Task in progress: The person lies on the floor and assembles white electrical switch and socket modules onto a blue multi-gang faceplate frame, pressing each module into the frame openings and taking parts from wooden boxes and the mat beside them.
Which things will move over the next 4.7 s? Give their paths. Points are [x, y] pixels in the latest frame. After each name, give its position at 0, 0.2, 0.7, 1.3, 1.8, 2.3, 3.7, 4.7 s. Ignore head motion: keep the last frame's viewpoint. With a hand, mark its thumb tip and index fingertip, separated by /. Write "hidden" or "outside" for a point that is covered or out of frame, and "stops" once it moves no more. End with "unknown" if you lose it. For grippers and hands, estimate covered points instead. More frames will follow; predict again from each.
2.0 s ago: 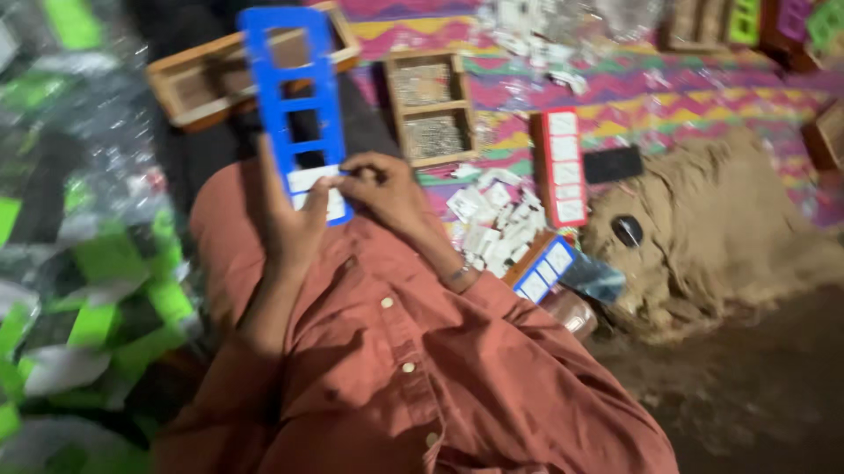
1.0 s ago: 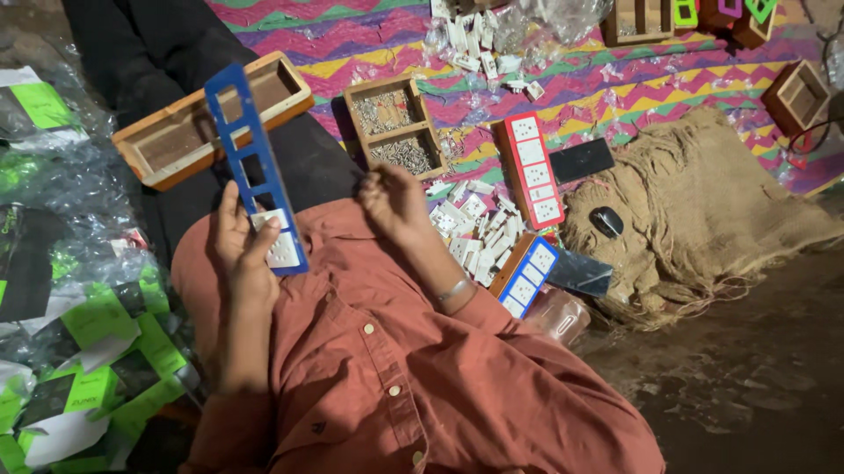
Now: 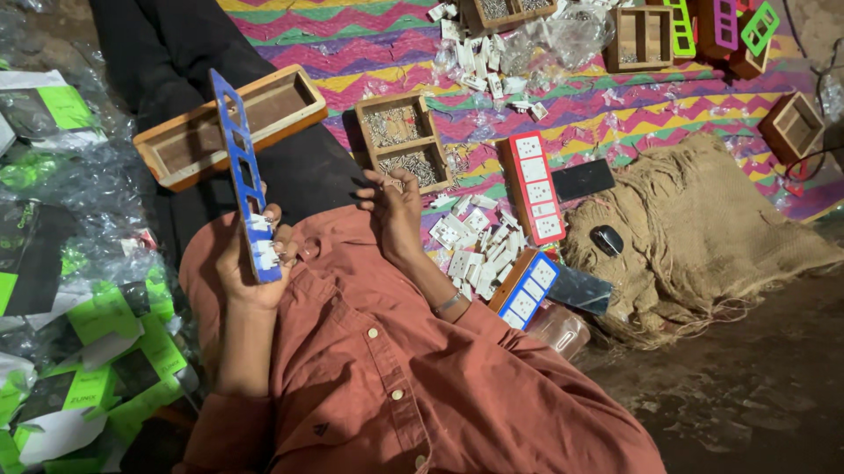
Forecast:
blue multi-gang faceplate frame: [245, 176] [253, 178] [267, 177] [267, 176] [270, 171] [283, 180] [277, 189] [278, 186]
left hand: [235, 228]/[259, 191] [239, 229]/[269, 188] [256, 224]/[281, 190] [253, 223]/[281, 187] [256, 225]/[280, 196] [265, 224]/[285, 195] [269, 237]/[279, 197] [261, 231]/[272, 213]
right hand: [388, 181]/[391, 173] [381, 185]/[379, 177] [373, 184]/[369, 173] [372, 183]/[372, 179] [374, 185]/[376, 173] [318, 225]/[314, 214] [291, 237]/[292, 231] [290, 232]/[291, 222]

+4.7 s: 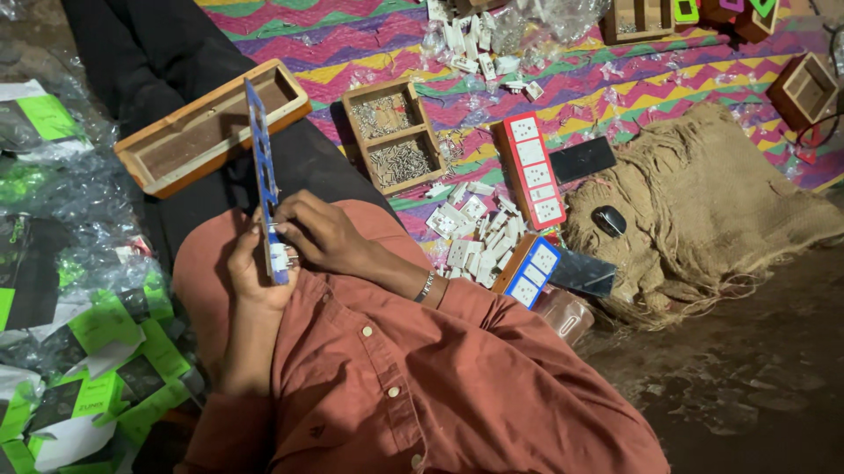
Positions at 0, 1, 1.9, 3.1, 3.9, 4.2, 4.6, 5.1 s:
left hand: [252, 228]/[263, 209] [265, 228]/[272, 189] stops
right hand: [279, 228]/[280, 218] [292, 227]/[291, 221] [296, 230]/[296, 220] [287, 222]/[287, 223] [291, 225]/[293, 229] [292, 227]/[293, 230] [288, 220]/[295, 224] [291, 230]/[292, 229]

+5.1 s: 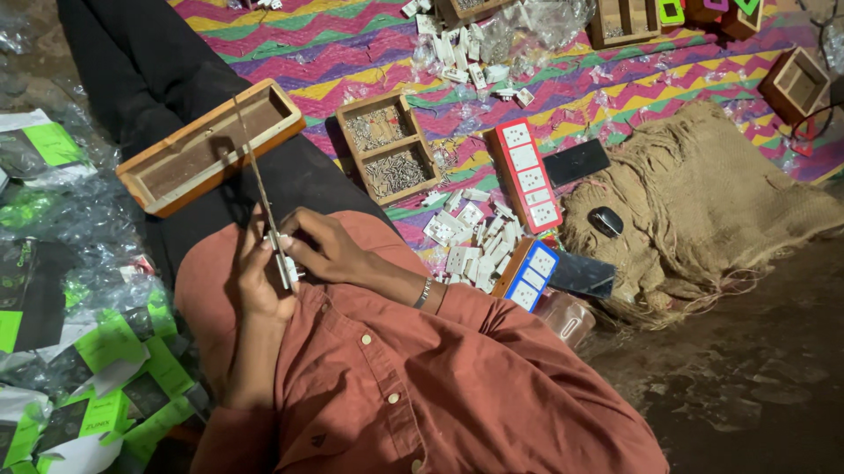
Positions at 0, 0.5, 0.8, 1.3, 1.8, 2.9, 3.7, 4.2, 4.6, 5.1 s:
blue multi-gang faceplate frame: [262, 195] [276, 195] [268, 195] [268, 196] [271, 193] [275, 190] [301, 202] [291, 201] [291, 200] [323, 212]
left hand: [268, 241]/[268, 199] [275, 242]/[271, 203] [264, 243]/[271, 201] [266, 241]/[274, 205] [275, 242]/[274, 202] [316, 259]/[252, 198] [301, 243]/[243, 197] [286, 246]/[233, 204] [290, 250]/[233, 203] [302, 251]/[258, 218]
right hand: [290, 240]/[291, 240] [290, 227]/[300, 232] [288, 238]/[294, 237] [286, 240]/[291, 238] [292, 233]/[297, 237] [313, 218]/[311, 224] [382, 173]/[384, 158] [451, 228]/[453, 212] [451, 206]/[465, 198] [450, 194]/[456, 176]

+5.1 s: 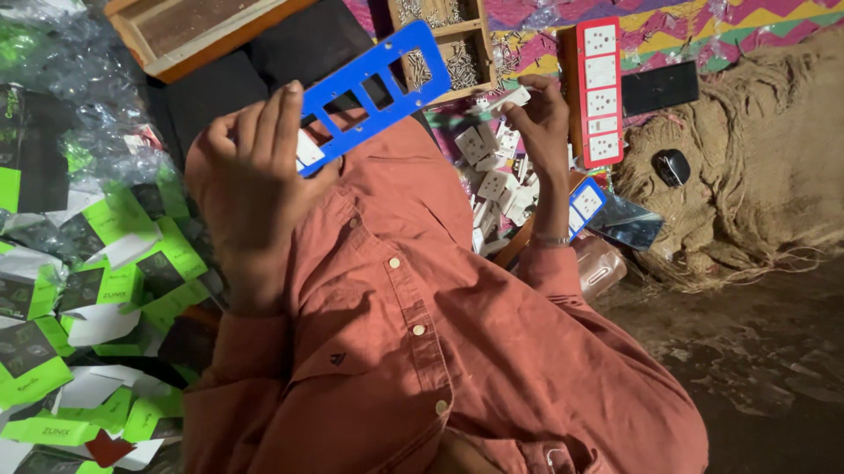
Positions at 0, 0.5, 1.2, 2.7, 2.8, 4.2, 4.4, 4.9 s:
blue multi-gang faceplate frame: [363, 103] [372, 125] [371, 122] [359, 94] [360, 95] [366, 94] [365, 94] [380, 108]
white switch module: [510, 99] [368, 133] [354, 142] [329, 125] [329, 126] [338, 129] [338, 129] [353, 136]
left hand: [333, 146]/[286, 97] [361, 174]/[351, 97] [364, 179]/[341, 112] [340, 146]/[300, 114] [340, 146]/[301, 115] [350, 145]/[316, 112] [353, 149]/[318, 115] [355, 146]/[326, 122]
right hand: [506, 103]/[519, 81] [369, 138]/[365, 104] [358, 134]/[357, 109] [455, 50]/[452, 53] [454, 52]/[451, 53] [345, 114]/[340, 104] [341, 117]/[336, 108] [354, 122]/[347, 92]

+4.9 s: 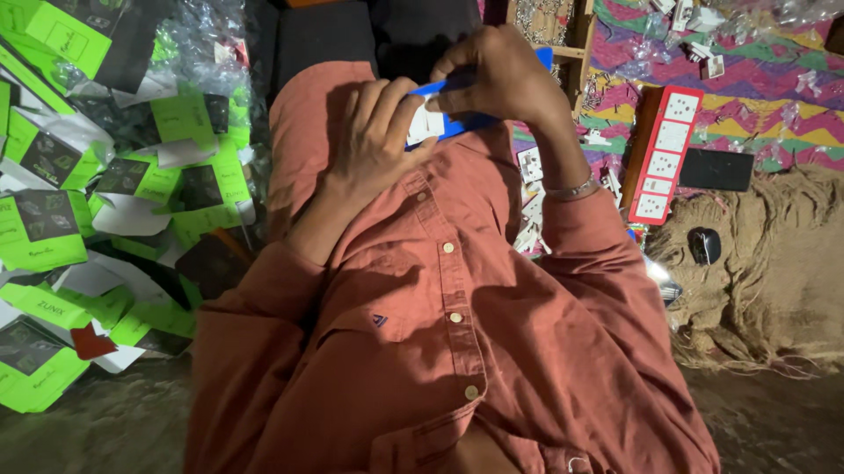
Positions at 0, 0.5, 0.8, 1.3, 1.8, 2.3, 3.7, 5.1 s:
blue multi-gang faceplate frame: [468, 103] [466, 106] [462, 103] [460, 102] [466, 76] [390, 38] [409, 37] [377, 16]
white switch module: [434, 120] [435, 121] [433, 112] [425, 112] [420, 96] [394, 66] [410, 62] [383, 67]
left hand: [430, 130]/[417, 98] [431, 130]/[420, 96] [436, 143]/[427, 98] [423, 139]/[417, 91] [422, 131]/[409, 74] [370, 77]/[410, 56] [383, 63]/[420, 68] [354, 68]/[376, 52]
right hand: [439, 107]/[443, 77] [439, 101]/[442, 84] [541, 12]/[541, 17] [500, 74]/[508, 69] [532, 79]/[529, 67] [526, 27]/[531, 22] [439, 56]/[435, 61] [405, 78]/[415, 70]

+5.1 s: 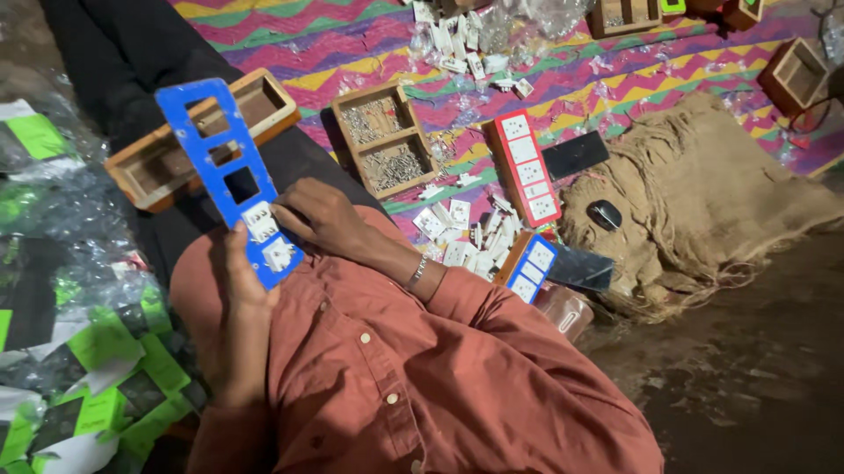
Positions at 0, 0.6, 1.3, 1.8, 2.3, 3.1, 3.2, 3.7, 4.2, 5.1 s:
left hand: [235, 226]/[253, 203] [242, 229]/[258, 205] [237, 228]/[256, 207] [239, 228]/[259, 203] [243, 225]/[260, 208] [242, 223]/[256, 203] [244, 223]/[257, 204] [246, 223]/[258, 209] [254, 226]/[262, 219] [240, 211]/[271, 204]
right hand: [274, 216]/[279, 207] [272, 207]/[287, 206] [280, 210]/[279, 201] [284, 213]/[276, 202] [283, 210]/[281, 199] [276, 211]/[278, 203] [274, 210]/[280, 203] [272, 205]/[291, 208] [273, 209]/[277, 201] [285, 190]/[283, 192]

